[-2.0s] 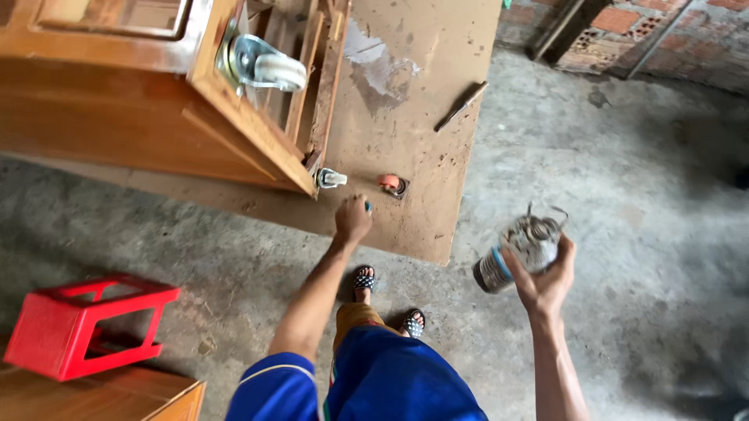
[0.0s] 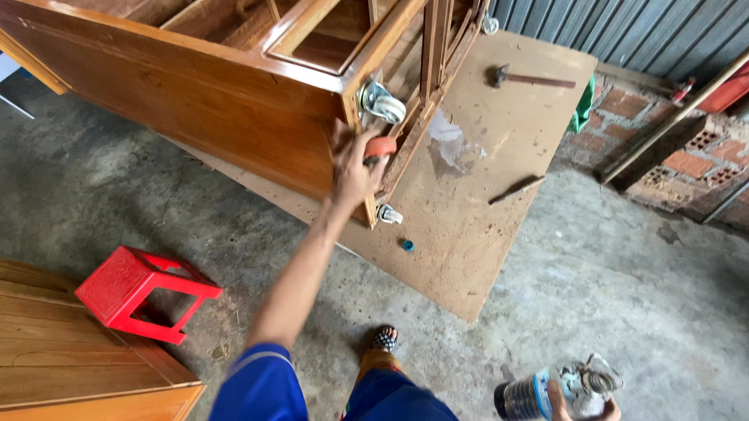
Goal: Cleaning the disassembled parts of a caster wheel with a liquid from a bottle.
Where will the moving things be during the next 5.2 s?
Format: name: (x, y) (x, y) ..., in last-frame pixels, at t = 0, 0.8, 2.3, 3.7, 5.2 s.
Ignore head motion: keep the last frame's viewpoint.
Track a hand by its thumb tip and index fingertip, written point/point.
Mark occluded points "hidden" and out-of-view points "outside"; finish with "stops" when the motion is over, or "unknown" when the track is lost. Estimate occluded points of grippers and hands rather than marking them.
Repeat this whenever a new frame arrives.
clear plastic bottle with blue label: hidden (531, 391) (528, 406) (506, 274) (482, 278)
small blue bottle cap: (407, 246) (407, 246) (407, 246) (407, 246) (433, 221)
orange caster wheel with dark metal plate: (378, 150) (382, 132) (407, 149) (451, 194) (423, 222)
left hand: (385, 153)/(376, 130) (376, 141)/(376, 115) (410, 161)/(409, 146) (450, 197)/(450, 183) (437, 232)/(444, 218)

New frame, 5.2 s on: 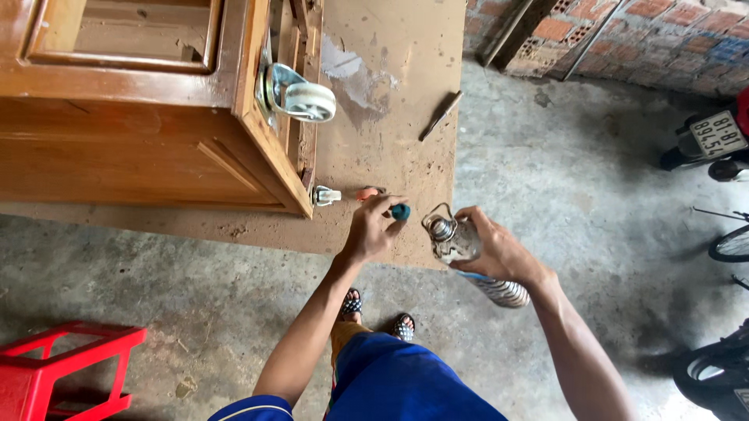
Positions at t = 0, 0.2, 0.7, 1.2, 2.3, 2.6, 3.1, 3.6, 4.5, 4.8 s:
clear plastic bottle with blue label: (477, 260) (474, 262) (478, 256) (496, 245) (521, 237) (523, 235) (523, 232) (518, 232) (393, 124) (354, 121)
small blue bottle cap: (400, 212) (403, 212) (410, 218) (414, 215) (421, 206) (423, 207) (421, 205) (418, 204) (358, 194) (334, 195)
left hand: (405, 218)/(406, 198) (401, 216)/(405, 201) (412, 229)/(411, 209) (417, 228)/(417, 207) (425, 220)/(424, 200) (427, 219)/(425, 200) (425, 218)/(424, 199) (422, 217)/(419, 199) (360, 206)/(354, 187) (338, 204)/(333, 185)
right hand: (450, 269)/(455, 219) (447, 269)/(451, 220) (451, 263)/(448, 216) (459, 258)/(453, 215) (471, 246)/(459, 202) (473, 246)/(461, 202) (473, 245)/(460, 201) (467, 244)/(456, 199) (380, 130)/(431, 91) (343, 136)/(385, 95)

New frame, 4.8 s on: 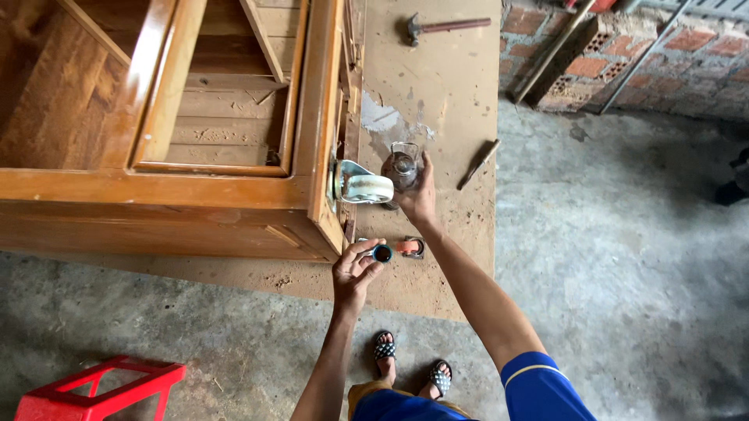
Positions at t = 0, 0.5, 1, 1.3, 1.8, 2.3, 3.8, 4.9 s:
clear plastic bottle with blue label: (398, 175) (405, 154) stops
small blue bottle cap: (382, 253) (422, 215) (475, 200) (531, 185) (577, 134) (569, 129) (536, 114) (527, 108)
orange caster wheel with dark metal plate: (411, 247) (411, 247) (411, 247) (410, 243) (463, 175) (479, 170) (470, 142) (460, 138)
left hand: (385, 260)/(379, 241) (422, 224)/(416, 202) (475, 204)/(471, 177) (415, 254)/(415, 232) (492, 192)/(474, 165) (515, 185)/(494, 156) (506, 156)/(488, 128) (497, 152)/(475, 129)
right hand: (385, 188)/(427, 148) (449, 201)/(435, 189) (491, 198)/(471, 191) (547, 183)/(528, 171) (594, 131)/(579, 126) (577, 133)/(558, 119) (540, 121)/(528, 101) (526, 117)/(528, 106)

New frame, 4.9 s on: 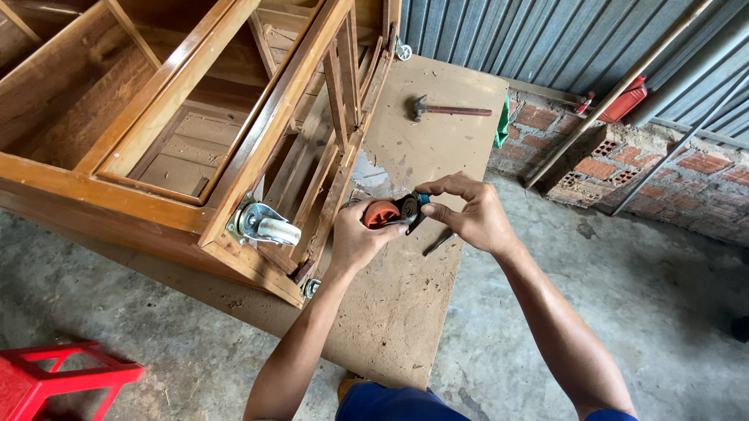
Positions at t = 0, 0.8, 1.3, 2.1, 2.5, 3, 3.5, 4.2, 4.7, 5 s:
clear plastic bottle with blue label: (352, 205) (352, 205) (352, 205) (352, 205) (352, 205) (352, 205) (352, 205) (354, 216) (376, 214) (409, 206)
small blue bottle cap: (423, 200) (421, 190) (411, 197) (418, 196) (411, 206) (399, 281) (389, 298) (384, 290) stops
orange caster wheel with dark metal plate: (391, 213) (398, 203) (391, 206) (389, 217) (386, 222) (354, 235) (346, 240) (332, 233) (338, 232) (352, 225)
left hand: (408, 231)/(396, 208) (417, 207)/(398, 202) (410, 212)/(395, 204) (403, 235)/(396, 204) (398, 241)/(391, 211) (370, 250)/(355, 218) (363, 252)/(344, 223) (347, 246)/(328, 223) (357, 242)/(339, 223) (366, 235)/(354, 213)
right hand: (420, 207)/(426, 199) (420, 200)/(419, 181) (411, 205)/(413, 185) (423, 204)/(421, 186) (416, 213)/(413, 196) (401, 278)/(405, 262) (391, 306)/(394, 280) (349, 227)/(373, 206) (366, 229)/(392, 207) (415, 231)/(427, 200)

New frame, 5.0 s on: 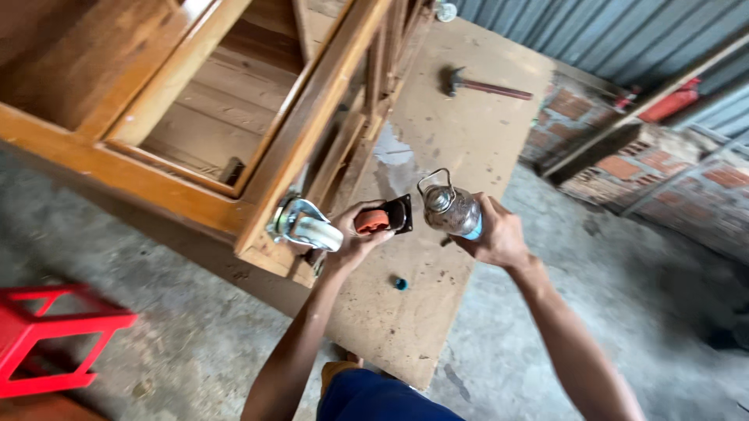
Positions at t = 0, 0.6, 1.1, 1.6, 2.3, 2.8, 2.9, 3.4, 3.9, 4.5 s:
clear plastic bottle with blue label: (459, 215) (582, 257) (608, 255) (622, 253) (632, 256) (637, 256) (638, 256) (637, 256) (550, 253) (450, 226)
orange caster wheel with dark metal plate: (383, 219) (442, 223) (452, 219) (459, 220) (465, 222) (466, 225) (467, 226) (466, 226) (456, 221) (409, 234)
left hand: (397, 234)/(386, 205) (449, 244)/(445, 209) (460, 239)/(457, 203) (465, 243)/(463, 208) (470, 245)/(470, 213) (473, 245)/(473, 213) (473, 246)/(473, 215) (473, 249)/(472, 216) (465, 245)/(462, 213) (420, 249)/(412, 226)
right hand: (450, 233)/(468, 201) (549, 260)/(548, 224) (565, 260)/(566, 225) (577, 266)/(578, 227) (591, 261)/(583, 222) (595, 262)/(581, 217) (597, 262)/(581, 217) (596, 266)/(584, 222) (530, 266)/(549, 228) (433, 228)/(464, 214)

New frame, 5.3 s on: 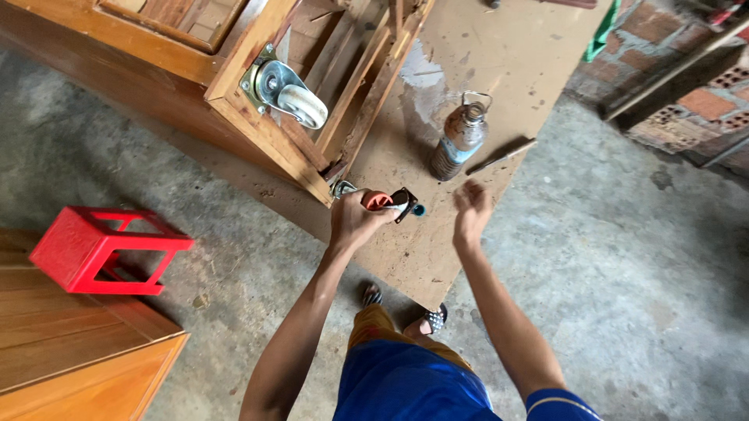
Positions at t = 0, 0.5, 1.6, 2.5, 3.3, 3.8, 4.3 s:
orange caster wheel with dark metal plate: (389, 203) (405, 219) (449, 222) (449, 220) (444, 220) (436, 223) (413, 232)
left hand: (392, 215)/(382, 207) (399, 226)/(396, 220) (422, 253)/(423, 198) (423, 236)/(435, 208) (429, 233)/(438, 221) (421, 203)/(432, 243) (416, 238)/(424, 204)
right hand: (458, 187)/(473, 179) (430, 230)/(435, 211) (465, 211)/(459, 217) (426, 228)/(454, 205) (423, 213)/(446, 220) (418, 219)/(445, 220) (404, 249)/(421, 228)

